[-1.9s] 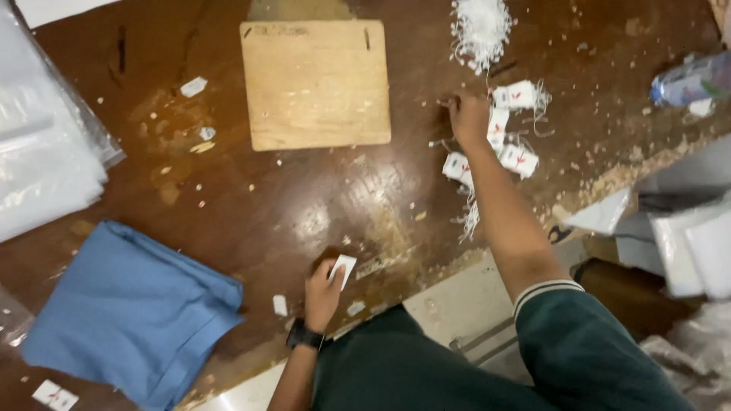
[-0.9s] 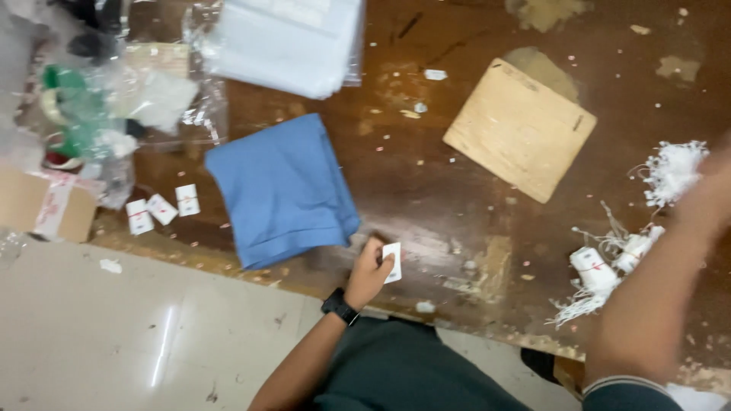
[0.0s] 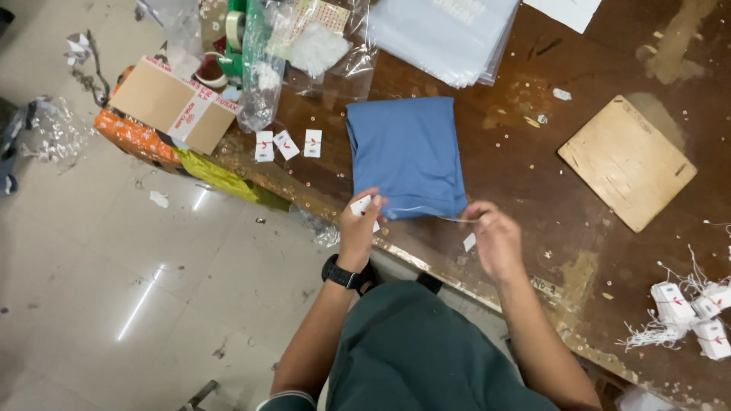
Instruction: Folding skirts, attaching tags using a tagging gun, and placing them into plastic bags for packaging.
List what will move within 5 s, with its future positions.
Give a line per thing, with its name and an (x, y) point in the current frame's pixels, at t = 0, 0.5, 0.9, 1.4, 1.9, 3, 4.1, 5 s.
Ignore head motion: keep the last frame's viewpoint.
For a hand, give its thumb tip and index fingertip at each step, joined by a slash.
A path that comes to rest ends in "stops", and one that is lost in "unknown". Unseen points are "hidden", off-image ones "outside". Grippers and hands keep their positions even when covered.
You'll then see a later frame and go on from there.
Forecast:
white hang tag: (364, 210) (421, 217) (448, 217) (481, 230) hidden (449, 257) stops
white tag string: (428, 213) (437, 224) (477, 219) (514, 215) (542, 211) hidden (452, 234) (451, 229)
left hand: (378, 197)/(374, 191) (425, 212)/(423, 205) (452, 214)/(451, 209) (493, 240)/(497, 241) (412, 193)/(410, 186) (408, 189)/(413, 168) (454, 173)/(456, 170) (466, 192)/(471, 189)
right hand: (479, 216)/(477, 232) (434, 208)/(435, 197) (454, 212)/(452, 214) (487, 226)/(486, 228) (516, 207)/(513, 215) (436, 207)/(436, 209) (451, 202)/(450, 204) (461, 199)/(460, 197)

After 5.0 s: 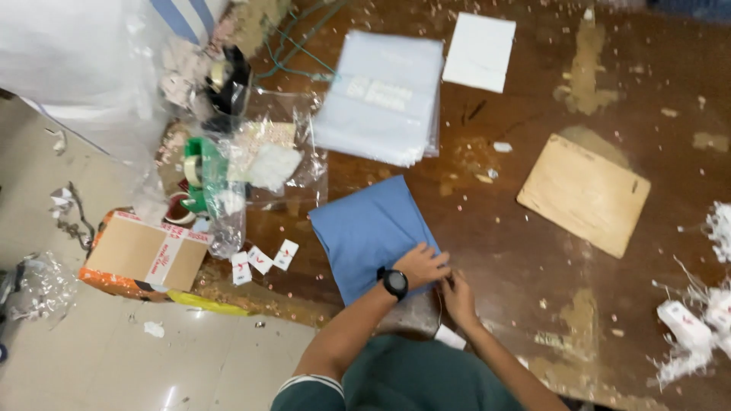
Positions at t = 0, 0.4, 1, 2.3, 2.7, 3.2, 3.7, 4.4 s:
white hang tag: (450, 337) (449, 337) (435, 330) (438, 317) (440, 314) (444, 311) (447, 307) (445, 305)
white tag string: (440, 311) (441, 314) hidden hidden (442, 277) (444, 295) (448, 286) (448, 282)
left hand: (444, 270)/(447, 267) (442, 263)/(439, 269) (444, 274)/(441, 264) (448, 270)/(442, 267) (438, 247)/(430, 251) (445, 263)/(442, 242) (447, 278)/(458, 263) (446, 276)/(459, 262)
right hand: (441, 277)/(440, 275) (443, 278)/(439, 278) (431, 273)/(429, 283) (440, 274)/(439, 278) (444, 308)/(440, 305) (447, 317)/(450, 306) (452, 286)/(449, 284) (452, 280)/(451, 280)

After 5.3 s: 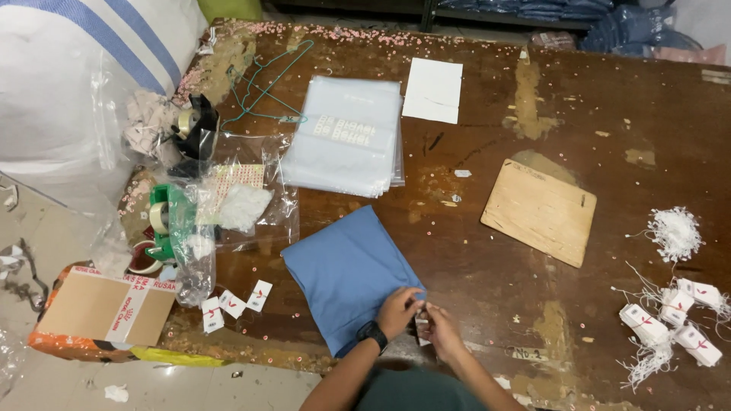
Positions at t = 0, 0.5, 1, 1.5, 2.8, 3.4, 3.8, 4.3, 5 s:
folded blue skirt: (351, 277) (354, 273) (354, 275) (350, 272) (451, 245) stops
white hang tag: (423, 329) (416, 320) (420, 331) (469, 275) stops
clear printed plastic bag: hidden hidden hidden hidden (382, 206) (394, 242) (381, 260) (372, 277) (386, 271)
left hand: (419, 300)/(421, 291) (340, 323)/(329, 327) (330, 327)/(318, 329) (332, 318)/(323, 318) (403, 225)/(402, 226) (436, 286)/(426, 275) (434, 270)/(417, 280) (423, 275)/(416, 289) (408, 300)/(398, 275)
right hand: (427, 306)/(426, 309) (411, 330)/(424, 327) (427, 326)/(429, 330) (395, 262)/(407, 254) (405, 270)/(410, 251) (433, 285)/(427, 284) (430, 282)/(422, 283) (430, 282)/(427, 291) (435, 302)/(433, 302)

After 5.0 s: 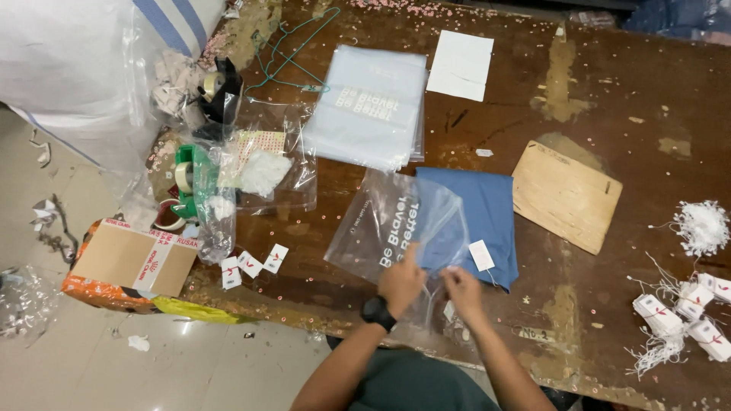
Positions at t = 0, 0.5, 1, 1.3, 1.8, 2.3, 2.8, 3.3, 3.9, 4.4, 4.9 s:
folded blue skirt: (466, 224) (466, 224) (466, 224) (466, 224) (466, 224) (463, 223) (449, 248) (449, 266) (379, 301) (451, 272) (441, 232)
white hang tag: (481, 255) (481, 255) (481, 255) (481, 255) (481, 255) (485, 250) (461, 283) hidden hidden hidden hidden
white tag string: (492, 277) (492, 277) (492, 277) (492, 277) (492, 277) (477, 292) (459, 308) hidden hidden hidden hidden
clear printed plastic bag: (400, 242) (419, 246) (453, 242) (385, 222) (359, 191) (356, 183) (356, 183) (356, 183) (406, 221) (442, 225) (441, 234)
left hand: (420, 269)/(412, 244) (443, 281)/(454, 262) (422, 330)/(438, 319) (382, 302)/(376, 287) (377, 257)/(376, 256) (426, 251)/(413, 254) (431, 275)/(412, 255) (406, 286)/(409, 280) (362, 239)/(372, 235) (436, 275)/(448, 267) (484, 318)/(493, 315)
right hand: (446, 275)/(444, 276) (440, 283)/(432, 282) (489, 192)/(456, 177) (344, 211)/(351, 178) (437, 271)/(446, 262) (495, 249)/(500, 252) (464, 275)/(479, 249) (442, 280)/(452, 282) (408, 314)/(405, 302) (463, 300)/(470, 293) (441, 257)/(453, 258)

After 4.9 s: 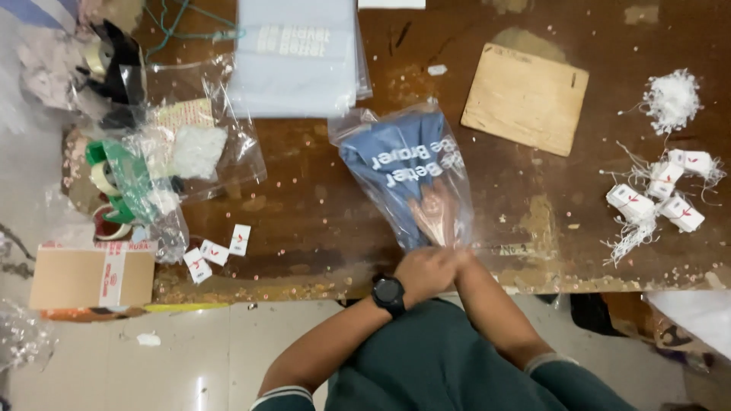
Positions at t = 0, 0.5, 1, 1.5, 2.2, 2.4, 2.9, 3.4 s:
folded blue skirt: (405, 171) (389, 179) (381, 185) (360, 167) (371, 170) (371, 169) (375, 193) (332, 216)
white hang tag: hidden hidden (407, 220) (394, 184) (408, 180) (408, 180) (413, 206) (378, 237)
clear printed plastic bag: (404, 175) (391, 182) (385, 190) (366, 172) (375, 175) (375, 174) (383, 200) (351, 222)
left hand: (455, 262)/(464, 257) (416, 252)/(424, 233) (397, 259)/(403, 240) (385, 256)/(383, 236) (394, 255)/(399, 271) (397, 253)/(399, 268) (393, 289)/(392, 296) (368, 297)/(351, 307)
right hand: (408, 200)/(421, 197) (409, 211)/(424, 185) (379, 241)/(371, 225) (405, 207)/(422, 180) (394, 256)/(397, 261) (400, 250)/(404, 254) (460, 211)/(465, 215) (359, 192)/(362, 191)

